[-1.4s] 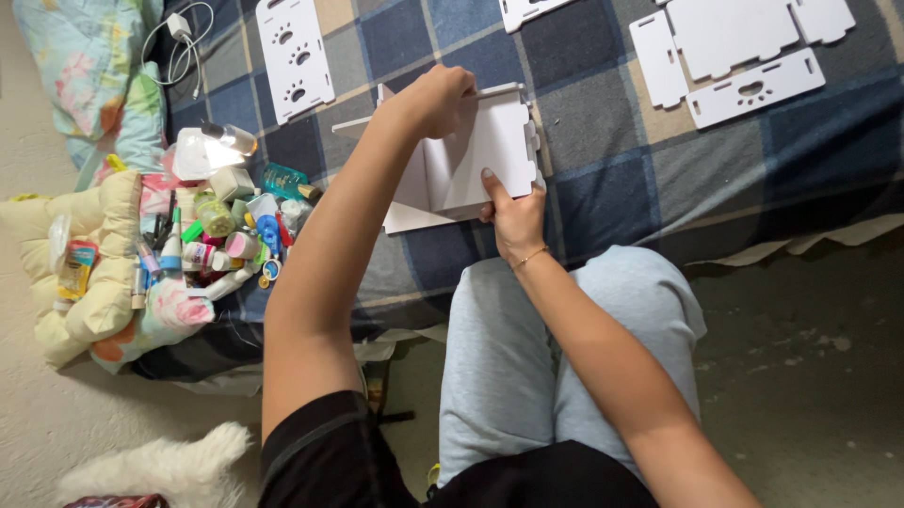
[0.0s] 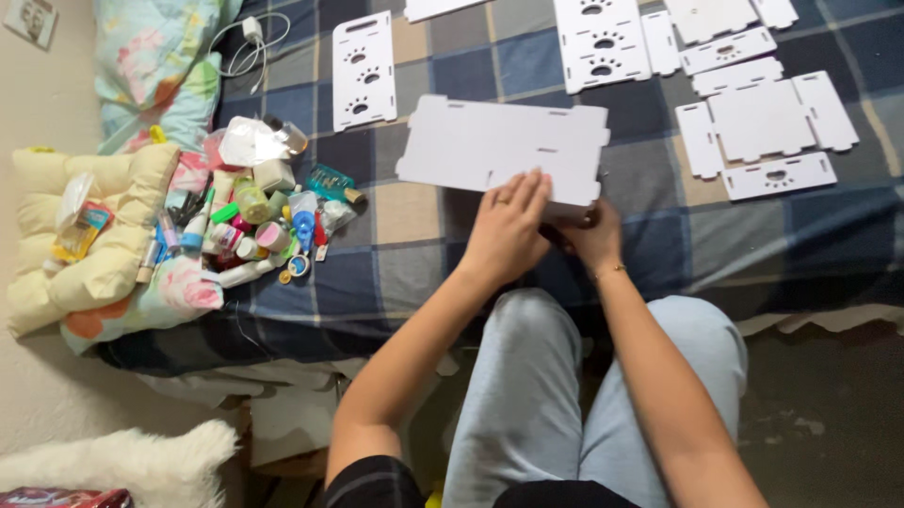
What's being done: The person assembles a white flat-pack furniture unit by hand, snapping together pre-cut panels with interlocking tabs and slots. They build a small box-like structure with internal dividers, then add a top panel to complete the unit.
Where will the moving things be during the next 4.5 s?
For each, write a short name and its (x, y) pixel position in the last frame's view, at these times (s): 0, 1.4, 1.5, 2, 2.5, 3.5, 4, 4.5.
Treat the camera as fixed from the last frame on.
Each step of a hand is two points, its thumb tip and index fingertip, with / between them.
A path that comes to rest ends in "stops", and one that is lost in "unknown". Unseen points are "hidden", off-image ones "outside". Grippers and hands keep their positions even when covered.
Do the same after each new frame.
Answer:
white organizer frame with dividers: (506, 155) (485, 156) (481, 152) (484, 156) (486, 156) (499, 165) stops
left hand: (536, 234)/(542, 175) (511, 194)/(525, 154) (512, 191)/(524, 152) (521, 192)/(527, 150) (520, 198)/(528, 152) (465, 206)/(457, 191) (482, 185)/(487, 186) (486, 186)/(493, 186)
right hand: (557, 218)/(572, 201) (543, 127)/(538, 130) (538, 133)/(534, 123) (529, 132)/(527, 121) (532, 143)/(526, 116) (550, 168)/(551, 111) (539, 170)/(539, 112) (546, 169)/(543, 114)

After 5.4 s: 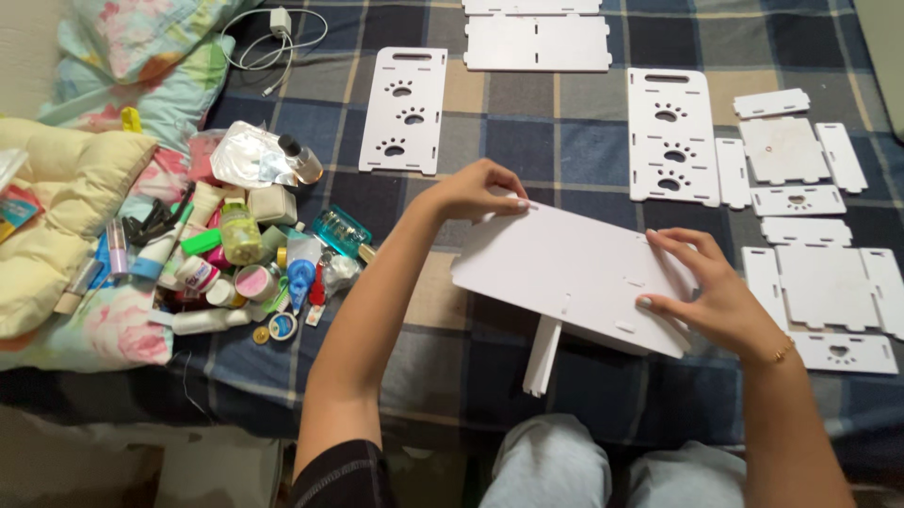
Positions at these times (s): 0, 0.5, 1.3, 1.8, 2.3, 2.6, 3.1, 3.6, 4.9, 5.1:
white organizer frame with dividers: (573, 282) (571, 277) (570, 275) (579, 250) (564, 282) (581, 294) (572, 279) (577, 287) (571, 277) (573, 281)
left hand: (523, 208)/(523, 205) (524, 206)/(523, 201) (491, 230)/(492, 208) (479, 242)/(474, 255) (462, 304)/(450, 303) (511, 325)/(482, 282) (571, 347)/(551, 295) (567, 340)/(552, 296) stops
right hand: (639, 307)/(648, 239) (634, 299)/(644, 233) (676, 367)/(678, 267) (707, 274)/(655, 274) (697, 297)/(661, 296) (728, 316)/(708, 279) (705, 317)/(721, 276) (615, 341)/(611, 307) (695, 330)/(695, 313) (741, 324)/(738, 323)

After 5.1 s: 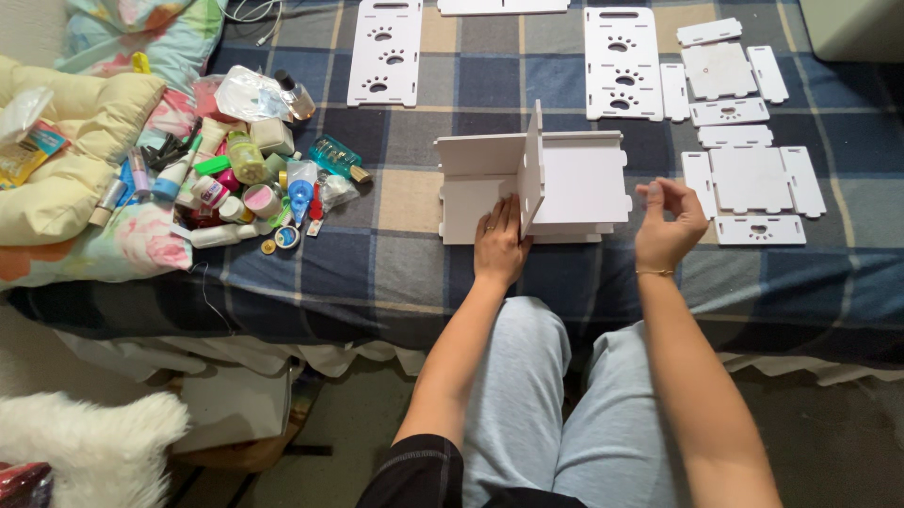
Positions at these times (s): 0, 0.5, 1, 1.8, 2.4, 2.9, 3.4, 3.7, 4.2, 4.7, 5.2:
white organizer frame with dividers: (533, 185) (533, 191) (536, 195) (534, 238) (531, 208) stops
wide white panel with two center slots: (503, 6) (503, 6) (503, 6) outside (499, 3) (552, 98) (544, 132) (541, 133) stops
left hand: (530, 235)/(514, 197) (519, 251)/(512, 208) (470, 198)/(467, 197) (498, 49)/(472, 22) (459, 36)/(468, 32) (478, 134)/(484, 132) (467, 182)/(490, 166) (466, 184)/(491, 167) (465, 183)/(490, 166) (503, 188)/(537, 163) (506, 189)/(534, 163)
right hand: (654, 183)/(653, 185) (642, 189)/(628, 195) (625, 179)/(611, 175) (637, 177)/(608, 195) (663, 145)/(655, 142) (661, 107)/(636, 98) (640, 148)/(629, 125) (640, 146)/(626, 127) (637, 146)/(624, 130) (634, 150)/(620, 138) (626, 157)/(614, 148)

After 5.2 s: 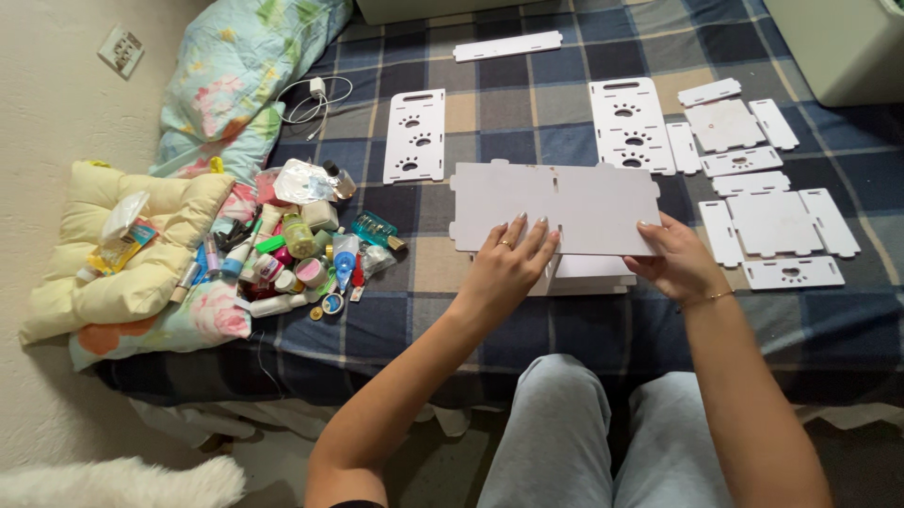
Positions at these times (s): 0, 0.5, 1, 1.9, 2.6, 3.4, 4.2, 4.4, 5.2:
wide white panel with two center slots: (557, 209) (555, 208) (559, 209) (561, 205) (561, 210) (517, 276) stops
long narrow white slotted panel: (507, 47) (507, 47) (507, 47) (507, 47) (507, 47) (507, 47) (507, 47) (507, 47) (514, 84)
left hand: (527, 257)/(552, 232) (528, 256)/(552, 232) (523, 262)/(554, 235) (565, 240)/(555, 182) (564, 242)/(556, 187) (549, 117)/(529, 65) (494, 188)/(482, 141) (493, 192)/(479, 146) (490, 192)/(478, 161)
right hand: (642, 219)/(630, 212) (640, 218)/(628, 210) (646, 219)/(635, 211) (553, 243)/(557, 198) (551, 249)/(560, 203) (601, 93)/(603, 70) (533, 128)/(534, 109) (519, 116)/(520, 88) (558, 144)/(566, 115)

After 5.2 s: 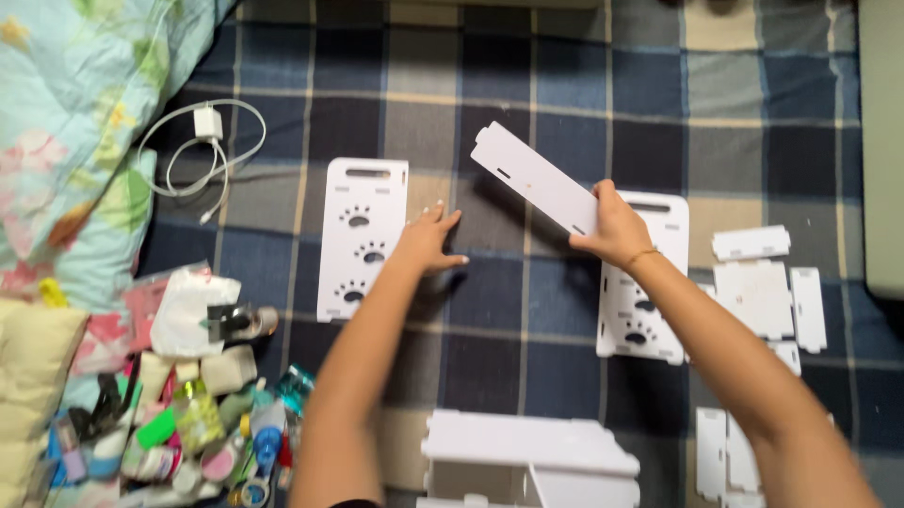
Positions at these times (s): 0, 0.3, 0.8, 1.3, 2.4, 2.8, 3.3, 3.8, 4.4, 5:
white organizer frame with dividers: (525, 483) (525, 483) (531, 464) outside outside outside outside (552, 494) (552, 478) (552, 396)
wide white panel with two center slots: (487, 504) (487, 504) outside outside outside outside outside outside outside (540, 475)
long narrow white slotted panel: (538, 181) (575, 299) (608, 414) outside outside outside outside outside outside (531, 390)
left hand: (466, 264)/(458, 208) (417, 334)/(410, 315) (434, 409)/(455, 408) (430, 427)/(473, 431) outside outside/(547, 504) outside outside outside outside/(515, 462)
right hand: (571, 237)/(594, 196) (606, 329)/(600, 307) (653, 401)/(609, 398) outside/(660, 445) outside/(598, 473) outside/(602, 474) outside outside outside/(675, 475) (576, 345)/(595, 322)

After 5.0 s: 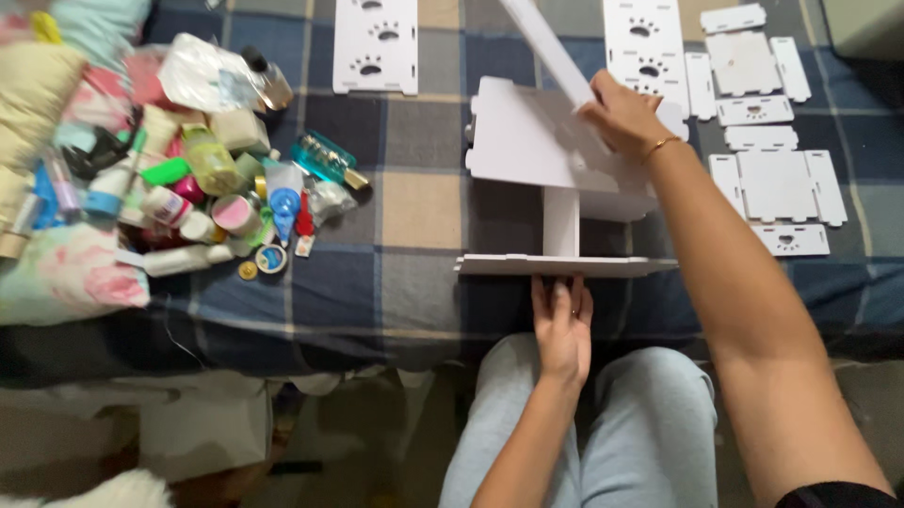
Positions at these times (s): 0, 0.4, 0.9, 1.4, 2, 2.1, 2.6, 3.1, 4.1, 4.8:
white organizer frame with dividers: (565, 169) (559, 173) (562, 180) (573, 199) (585, 178) (585, 174) (570, 170) stops
wide white panel with two center slots: (565, 265) (561, 274) (558, 275) (570, 284) (565, 286) (562, 284) (556, 279) stops
long narrow white slotted panel: (549, 54) (541, 57) (540, 64) (591, 143) (577, 237) (572, 238) (565, 241) (569, 247) (589, 262) (562, 240)
left hand: (558, 294)/(539, 272) (572, 279)/(540, 269) (569, 280)/(558, 272) (540, 302)/(496, 256) (515, 274)/(440, 238) (514, 276)/(456, 242) (502, 263)/(515, 249) (494, 263)/(511, 253) (510, 276)/(520, 264) (489, 248)/(438, 230)
right hand: (580, 114)/(593, 106) (578, 118)/(589, 112) (570, 119)/(579, 114) (652, 234)/(660, 175) (658, 286)/(641, 220) (649, 283)/(633, 220) (632, 282)/(615, 218) (635, 286)/(624, 227) (651, 290)/(692, 249) (631, 269)/(630, 262)

